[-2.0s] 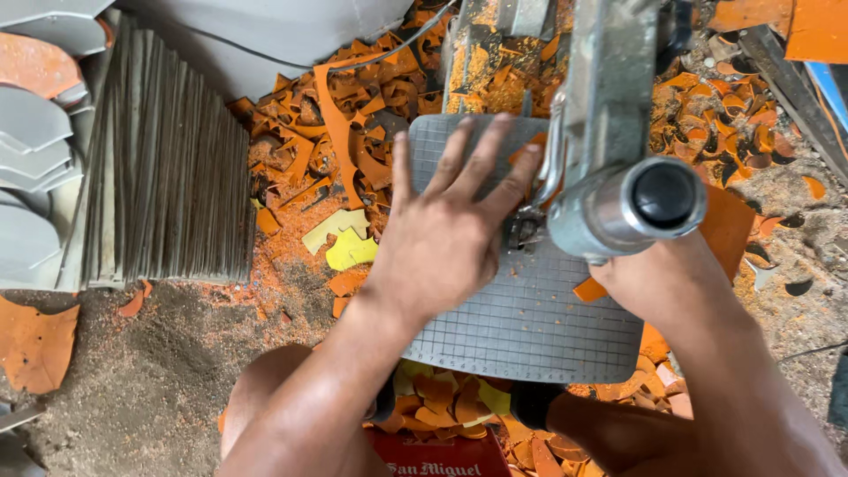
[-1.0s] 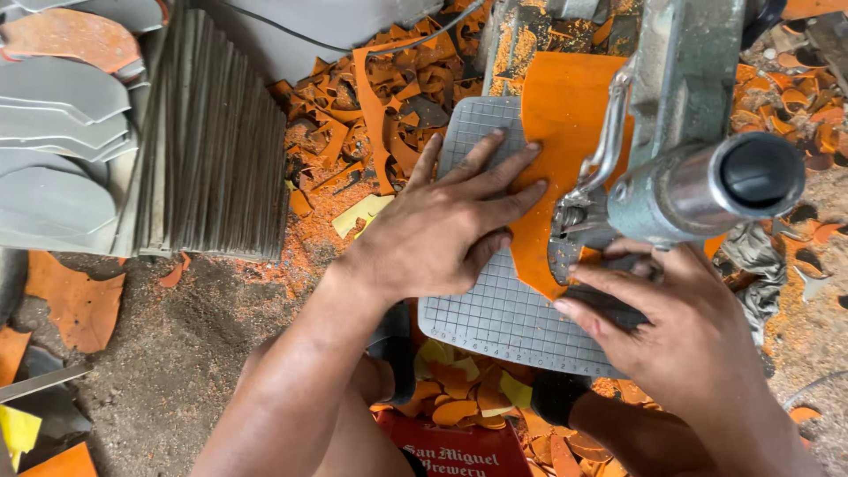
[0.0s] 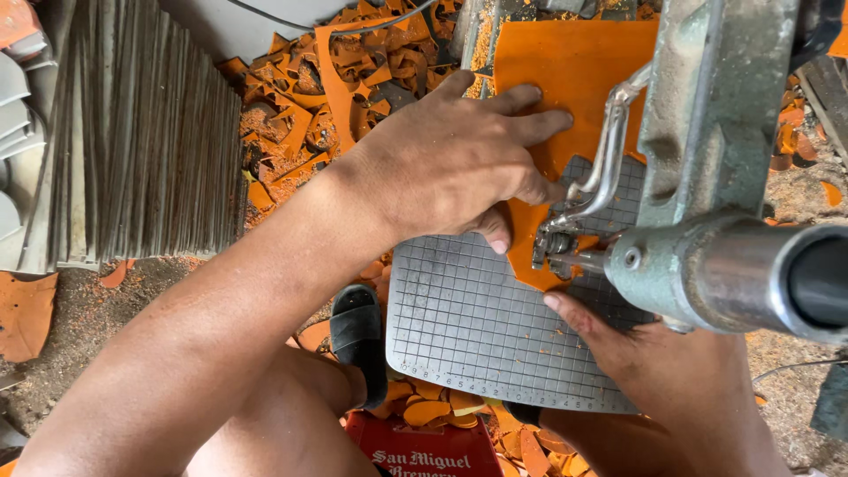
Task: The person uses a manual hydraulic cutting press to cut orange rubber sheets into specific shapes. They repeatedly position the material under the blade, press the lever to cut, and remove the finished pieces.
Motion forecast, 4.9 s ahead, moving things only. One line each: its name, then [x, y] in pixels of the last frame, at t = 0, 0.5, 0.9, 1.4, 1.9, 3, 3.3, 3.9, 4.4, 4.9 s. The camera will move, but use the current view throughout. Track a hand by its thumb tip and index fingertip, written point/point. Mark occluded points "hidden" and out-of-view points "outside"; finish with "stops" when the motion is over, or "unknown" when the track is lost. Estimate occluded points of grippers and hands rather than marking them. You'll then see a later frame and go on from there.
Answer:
orange rubber sheet: [563, 113] [525, 97] [483, 89] [436, 107] [398, 134] [509, 322] [511, 289] [512, 263] [506, 248] [510, 223]
left hand: [498, 255]/[564, 201] [491, 261]/[527, 194] [494, 266]/[511, 193] [504, 273]/[521, 195] [514, 271]/[495, 195] [468, 333]/[445, 246] [497, 303]/[444, 212] [500, 279]/[445, 189] [502, 255]/[455, 161] [502, 228]/[471, 132]
right hand: [552, 310]/[590, 262] [572, 290]/[606, 259] [586, 273]/[616, 242] [614, 248]/[627, 217] [594, 224]/[617, 209] [583, 375]/[595, 344] [581, 340]/[600, 289] [585, 318]/[595, 279] [581, 306]/[584, 282] [571, 288]/[583, 252]

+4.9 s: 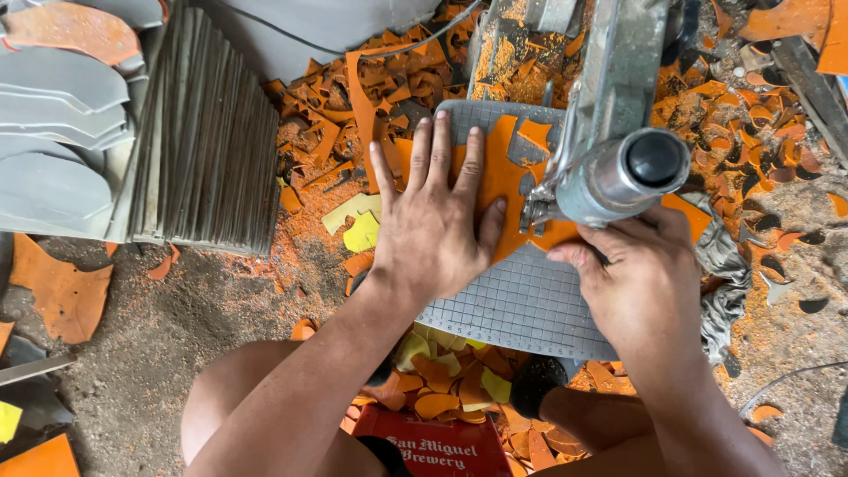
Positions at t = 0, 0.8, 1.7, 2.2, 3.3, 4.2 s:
orange rubber sheet: [504, 199] [485, 167] [463, 281] [475, 299] [483, 233] [463, 269]
left hand: [497, 203]/[471, 125] [493, 188]/[481, 117] [456, 300]/[397, 215] [463, 301]/[468, 218] [431, 307]/[456, 237] [406, 329]/[437, 227]
right hand: [557, 255]/[565, 224] [582, 210]/[600, 194] [549, 449]/[557, 403] [548, 339]/[543, 306] [559, 289]/[567, 270] [551, 344]/[580, 333]

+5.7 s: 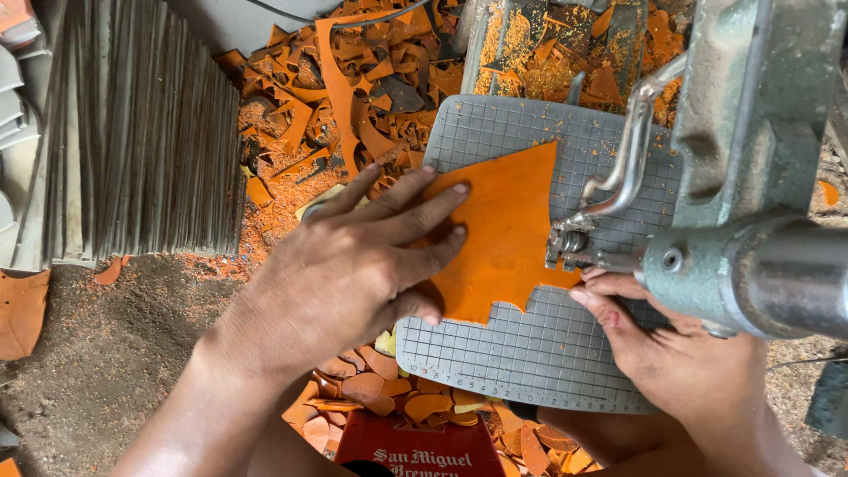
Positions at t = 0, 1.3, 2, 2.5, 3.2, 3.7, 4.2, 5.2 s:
orange rubber sheet: [497, 232] [490, 253] [501, 292] [548, 341] [542, 335] [544, 355] [551, 367] [546, 331]
left hand: [430, 318]/[456, 241] [503, 371]/[479, 286] [522, 404]/[485, 316] [455, 398]/[481, 352] [413, 351]/[469, 321] [421, 362]/[489, 331] [414, 390]/[486, 361] [427, 345]/[470, 318]
right hand: [593, 300]/[599, 291] [675, 270]/[655, 240] [625, 240]/[638, 228] [553, 433]/[572, 351] [525, 433]/[573, 348] [522, 426]/[587, 347] [540, 424]/[596, 380] [540, 425]/[585, 342]

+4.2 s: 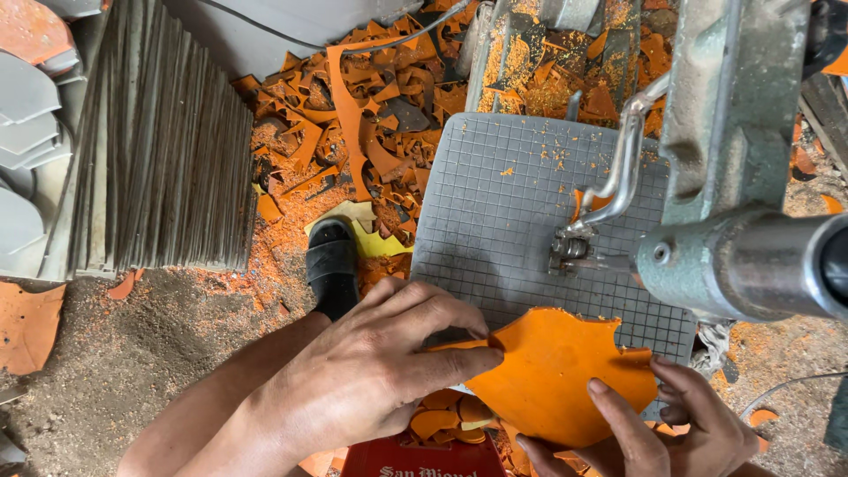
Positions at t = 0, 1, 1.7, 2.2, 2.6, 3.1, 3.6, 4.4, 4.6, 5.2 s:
orange rubber sheet: [556, 374] [551, 337] [555, 334] [565, 321] [571, 307] [572, 291] [575, 274] [577, 243] [578, 235] [567, 212]
left hand: [422, 395]/[492, 364] [435, 351]/[477, 324] [445, 346]/[479, 326] [457, 341]/[489, 327] [471, 338]/[492, 325] [472, 319]/[485, 313] [475, 313]/[491, 304] [506, 304]/[502, 287] [522, 307]/[505, 276] [529, 297]/[504, 276]
right hand: [547, 434]/[602, 387] [547, 433]/[590, 349] [560, 425]/[590, 336] [585, 416]/[597, 335] [594, 395]/[602, 309] [600, 383]/[600, 308] [603, 368]/[614, 298] [638, 309]/[638, 315] [638, 306]/[652, 289] [659, 269]/[694, 237]

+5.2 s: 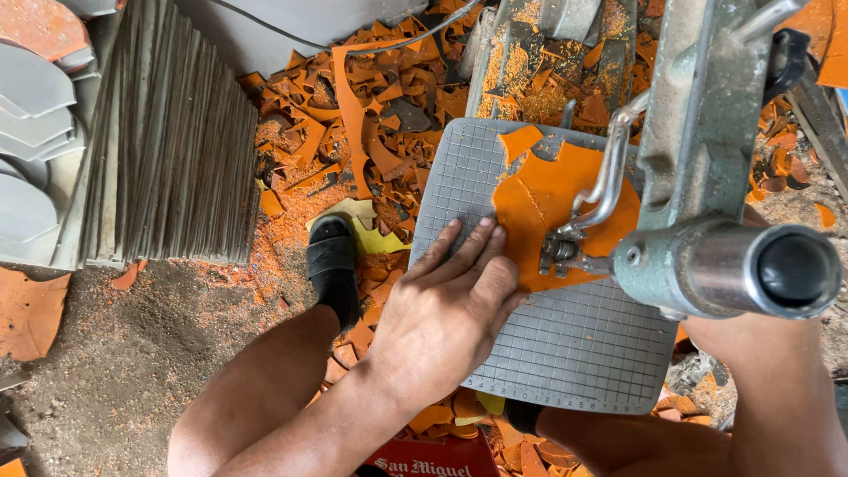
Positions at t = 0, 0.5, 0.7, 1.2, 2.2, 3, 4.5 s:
orange rubber sheet: [559, 215] [551, 197] [543, 199] [533, 196] [529, 147] [590, 334] [594, 307]
small rounded orange rubber piece: hidden hidden hidden hidden [493, 220] [518, 288] [520, 270]
left hand: [521, 295]/[498, 275] [531, 293]/[502, 276] [484, 285]/[498, 246] [456, 294]/[492, 249] [506, 300]/[514, 269] [505, 327]/[489, 311] [499, 303]/[501, 285]
right hand: [646, 272]/[679, 242] [655, 233]/[691, 192] [654, 223]/[686, 174] [666, 209]/[690, 149] [614, 192]/[634, 110] [565, 362]/[580, 344] [564, 327]/[577, 318]

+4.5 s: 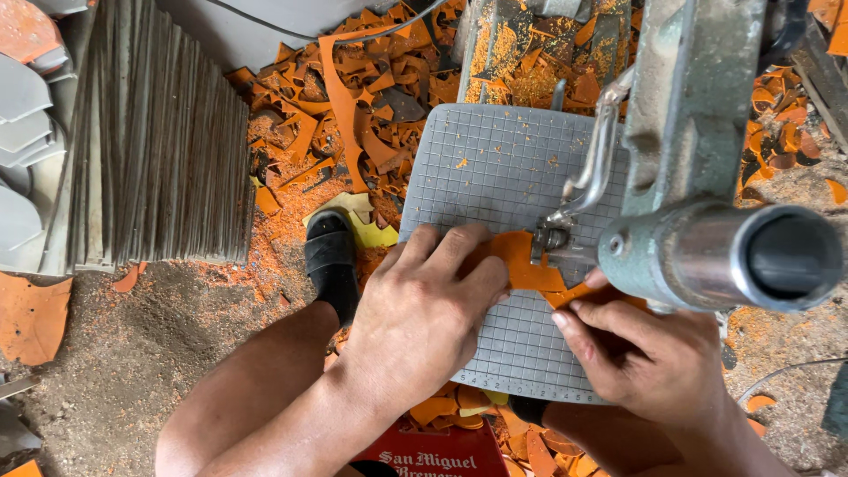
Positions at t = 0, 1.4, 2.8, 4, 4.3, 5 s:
orange rubber sheet: [590, 297] hidden [586, 257] [594, 264] [593, 279] [588, 288]
small rounded orange rubber piece: [510, 261] [497, 221] hidden hidden hidden hidden
left hand: [490, 296]/[491, 278] [486, 263]/[482, 228] [507, 340]/[518, 273] [516, 300]/[516, 231] [515, 289]/[519, 225] [514, 271]/[522, 198]
right hand: [559, 318]/[572, 309] [581, 289]/[607, 256] [601, 305]/[592, 231] [564, 315]/[605, 257] [607, 349]/[658, 296] [558, 331]/[607, 267]

